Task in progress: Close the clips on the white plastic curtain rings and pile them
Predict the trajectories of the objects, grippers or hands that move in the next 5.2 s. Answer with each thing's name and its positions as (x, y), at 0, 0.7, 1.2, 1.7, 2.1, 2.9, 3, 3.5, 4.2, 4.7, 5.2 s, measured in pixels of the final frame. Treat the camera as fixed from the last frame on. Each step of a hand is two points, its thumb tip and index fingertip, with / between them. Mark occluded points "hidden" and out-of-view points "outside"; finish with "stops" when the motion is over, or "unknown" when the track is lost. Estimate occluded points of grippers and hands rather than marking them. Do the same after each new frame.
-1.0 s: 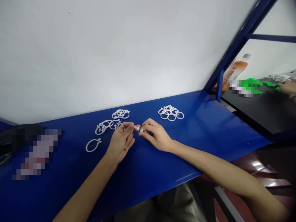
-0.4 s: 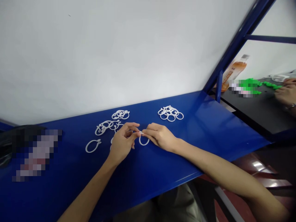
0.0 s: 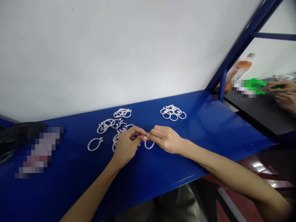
white plastic curtain ring: (149, 142) (178, 117) (177, 119) (177, 119) (177, 119) (177, 119) (177, 119) hidden hidden hidden hidden
white plastic curtain ring: (130, 128) (130, 128) (131, 126) (149, 133) (149, 136) (151, 142) (151, 140) (175, 116) hidden hidden hidden
white plastic curtain ring: hidden hidden hidden (124, 126) (124, 126) (124, 126) (124, 126) (125, 126) (144, 125) (150, 137) (150, 142)
left hand: (143, 136)/(144, 135) (131, 131)/(128, 126) (132, 129)/(131, 129) (145, 136)/(146, 135) (144, 135)/(146, 130) (145, 137)/(143, 143) (146, 136)/(144, 140) (131, 130)/(127, 130) (142, 133)/(143, 132) (145, 135)/(146, 127) (145, 136)/(144, 139)
right hand: (151, 137)/(147, 139) (176, 113)/(174, 116) (176, 112)/(175, 113) (150, 130)/(148, 125) (149, 134)/(150, 134) (150, 138)/(149, 140) (149, 137)/(149, 137) (172, 112)/(173, 114) (153, 126)/(153, 124) (150, 133)/(148, 133) (148, 139)/(147, 137)

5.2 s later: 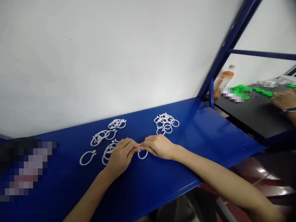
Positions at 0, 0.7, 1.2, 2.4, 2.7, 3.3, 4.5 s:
white plastic curtain ring: (143, 152) (142, 150) (141, 154) (162, 126) (157, 129) (156, 129) hidden
bunch of white curtain rings: (117, 124) (117, 124) (117, 124) (127, 132) (129, 134) (134, 142) (131, 135)
left hand: (138, 146)/(138, 149) (137, 143)/(135, 148) (134, 145)/(135, 151) (137, 144)/(139, 140) (130, 139)/(132, 132) (135, 143)/(134, 141) (131, 138)/(132, 141)
right hand: (141, 149)/(141, 147) (142, 146)/(139, 144) (141, 151)/(141, 151) (160, 122)/(162, 124) (160, 121)/(161, 122) (140, 150)/(139, 143) (147, 138)/(143, 139)

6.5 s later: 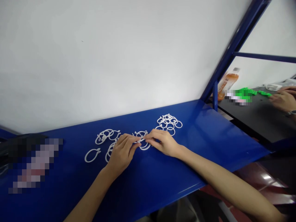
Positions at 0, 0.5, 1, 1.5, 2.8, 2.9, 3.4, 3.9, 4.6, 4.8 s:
white plastic curtain ring: (144, 144) (145, 152) (171, 123) hidden hidden hidden hidden hidden hidden hidden
white plastic curtain ring: hidden hidden hidden hidden (144, 145) (143, 148) (145, 151) (152, 133) (177, 125) (177, 127)
left hand: (138, 143)/(141, 139) (139, 144)/(140, 147) (141, 142)/(141, 139) (137, 139)/(138, 136) (139, 144)/(141, 144) (139, 143)/(141, 143) (138, 143)/(141, 147) (143, 141)/(143, 138) (141, 144)/(143, 142) (141, 143)/(143, 141)
right hand: (147, 141)/(144, 139) (146, 151)/(145, 153) (173, 118)/(170, 119) (168, 120)/(167, 121) (145, 146)/(141, 138) (145, 145)/(142, 143) (147, 146)/(146, 148) (156, 129)/(151, 128) (179, 122)/(178, 124) (179, 124)/(177, 125)

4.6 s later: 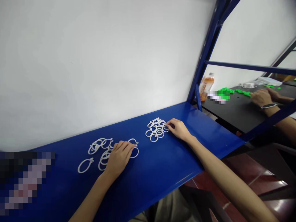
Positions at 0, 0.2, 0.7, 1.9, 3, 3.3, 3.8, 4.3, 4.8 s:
white plastic curtain ring: (133, 142) (133, 142) (127, 143) (134, 153) (151, 126) (144, 129) stops
white plastic curtain ring: (134, 152) (134, 152) (134, 152) (134, 152) (133, 153) (132, 154) (132, 149) (135, 157) (142, 139)
left hand: (133, 149)/(135, 147) (132, 148)/(135, 146) (128, 146)/(130, 139) (129, 149)/(132, 151) (132, 150)/(133, 147) (132, 149)/(132, 150) (132, 147)/(130, 143) (134, 151)/(133, 157) (129, 144)/(126, 141)
right hand: (167, 125)/(166, 126) (167, 127)/(166, 128) (168, 125)/(167, 126) (137, 152)/(136, 153) (154, 124)/(153, 123) (150, 127)/(148, 126) (137, 148)/(135, 145) (136, 154)/(138, 154) (144, 135)/(141, 133)

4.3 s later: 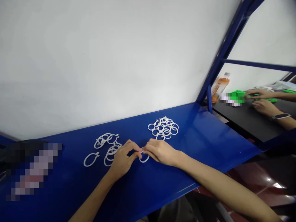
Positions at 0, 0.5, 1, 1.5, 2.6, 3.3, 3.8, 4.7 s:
white plastic curtain ring: (144, 156) (151, 137) (169, 124) hidden hidden hidden hidden hidden
white plastic curtain ring: hidden hidden hidden hidden (141, 141) (147, 138) (147, 145) (145, 147)
white plastic curtain ring: hidden hidden hidden hidden (143, 146) (137, 145) (138, 145) (135, 147)
left hand: (141, 149)/(139, 155) (135, 141)/(133, 137) (122, 139)/(119, 134) (122, 137)/(122, 134) (145, 151)/(139, 131) (140, 146)/(140, 138) (139, 147)/(141, 144) (136, 143)/(137, 145)
right hand: (144, 152)/(145, 153) (152, 133)/(149, 130) (168, 120)/(166, 120) (167, 119)/(165, 119) (147, 143)/(141, 139) (152, 135)/(145, 132) (147, 140)/(147, 140) (142, 155)/(141, 147)

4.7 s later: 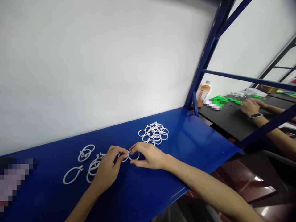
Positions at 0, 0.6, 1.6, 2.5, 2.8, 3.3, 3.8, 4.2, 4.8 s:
white plastic curtain ring: (134, 155) (132, 154) (131, 162) (152, 130) hidden hidden hidden hidden hidden
white plastic curtain ring: (123, 156) (123, 156) (125, 154) (124, 156) (128, 154) (135, 154) (135, 162) (134, 163) (138, 152)
left hand: (125, 152)/(126, 154) (126, 151)/(127, 148) (126, 155)/(129, 158) (128, 157)/(126, 148) (129, 157)/(129, 143) (131, 158)/(131, 147) (129, 158)/(132, 160) (126, 156)/(130, 157) (124, 153)/(122, 148)
right hand: (131, 164)/(130, 155) (135, 152)/(131, 150) (133, 158)/(132, 161) (150, 130)/(149, 129) (146, 133)/(145, 131) (135, 150)/(133, 150) (134, 156)/(132, 158) (134, 158)/(132, 160) (137, 148)/(134, 147)

